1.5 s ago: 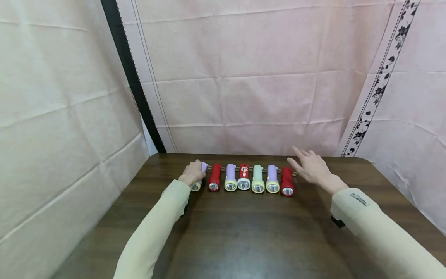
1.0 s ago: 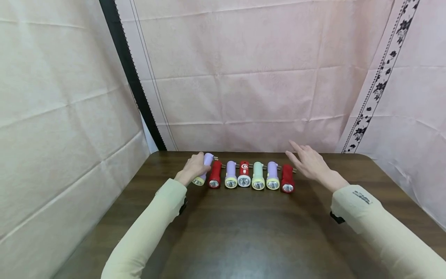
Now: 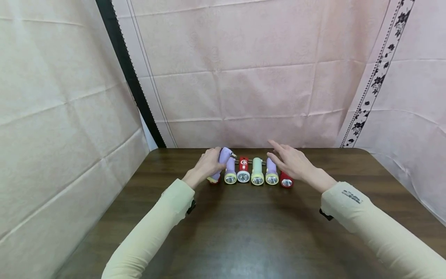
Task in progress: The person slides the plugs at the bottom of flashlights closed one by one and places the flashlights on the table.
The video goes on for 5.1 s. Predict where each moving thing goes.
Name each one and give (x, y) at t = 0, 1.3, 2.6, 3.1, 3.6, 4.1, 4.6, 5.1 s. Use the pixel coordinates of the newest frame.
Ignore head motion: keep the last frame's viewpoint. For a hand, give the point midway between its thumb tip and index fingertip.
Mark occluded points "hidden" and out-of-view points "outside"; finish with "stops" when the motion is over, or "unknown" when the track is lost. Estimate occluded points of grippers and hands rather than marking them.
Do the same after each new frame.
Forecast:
purple flashlight with yellow rim: (220, 164) (235, 165) (233, 172) (215, 177) (200, 183) (200, 189) (202, 185) (203, 185)
left hand: (222, 159) (238, 164) (241, 169) (220, 176) (201, 178) (201, 184) (202, 183) (211, 168)
right hand: (267, 148) (252, 165) (251, 163) (254, 163) (259, 167) (263, 169) stops

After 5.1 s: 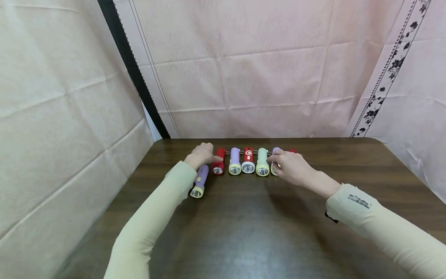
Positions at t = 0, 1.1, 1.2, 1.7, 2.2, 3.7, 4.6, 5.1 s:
plain red flashlight: (219, 163) (222, 149) (222, 148) (234, 148) (243, 151) (247, 154) (212, 179) (213, 182)
left hand: (215, 160) (222, 146) (222, 144) (232, 148) (241, 152) (247, 153) (219, 167) (219, 171)
right hand: (268, 164) (271, 161) (270, 158) (267, 157) (261, 158) (260, 152) (262, 156) (264, 158)

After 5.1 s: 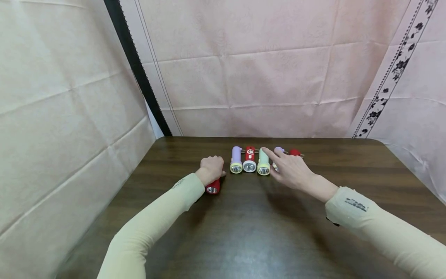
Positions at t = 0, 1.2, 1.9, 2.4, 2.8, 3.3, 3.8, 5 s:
purple flashlight with yellow rim: (236, 160) (236, 160) (237, 162) (233, 149) (238, 148) (242, 151) (249, 151) (251, 155)
left hand: (221, 170) (237, 154) (237, 154) (232, 144) (234, 146) (238, 149) (244, 149) (249, 151)
right hand: (265, 158) (275, 159) (279, 159) (280, 151) (279, 151) (272, 154) (265, 156) (263, 153)

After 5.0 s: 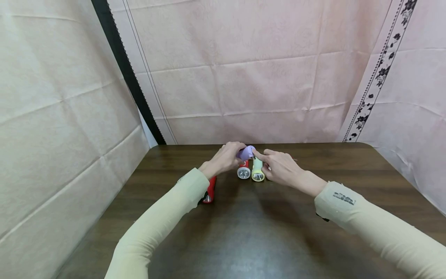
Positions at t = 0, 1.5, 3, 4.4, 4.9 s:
purple flashlight with yellow rim: (246, 154) (222, 187) hidden (223, 188) (223, 188)
red flashlight with white rim and logo: (244, 169) (244, 169) (246, 167) (243, 153) (247, 153)
left hand: (243, 156) (229, 177) (245, 158) (239, 155) (242, 156)
right hand: (258, 158) (263, 166) (273, 166) (271, 160) (262, 159)

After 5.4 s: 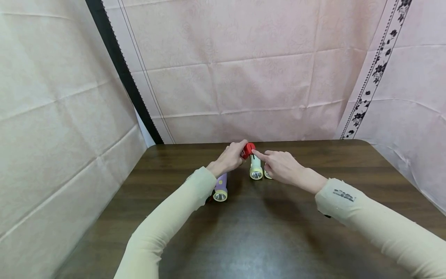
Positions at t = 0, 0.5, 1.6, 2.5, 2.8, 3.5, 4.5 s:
red flashlight with white rim and logo: (247, 151) (248, 152) (250, 153) (239, 158) (236, 169) (235, 184) (235, 183)
left hand: (244, 155) (245, 155) (247, 157) (242, 154) (243, 159) (240, 175) (247, 158)
right hand: (258, 158) (258, 157) (259, 155) (259, 151) (261, 153) (265, 156) (274, 155)

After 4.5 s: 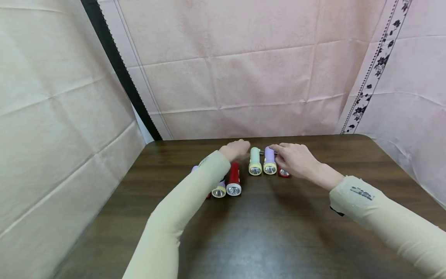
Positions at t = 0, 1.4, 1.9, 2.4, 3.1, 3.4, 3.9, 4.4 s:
mint green flashlight: (255, 161) (251, 152) (257, 139) (258, 141) (260, 142) (260, 142) (257, 148) (250, 170)
left hand: (246, 154) (252, 148) (253, 141) (255, 142) (258, 144) (259, 144) (261, 143) (258, 153)
right hand: (273, 152) (283, 146) (281, 144) (272, 149) (269, 147) (268, 146) stops

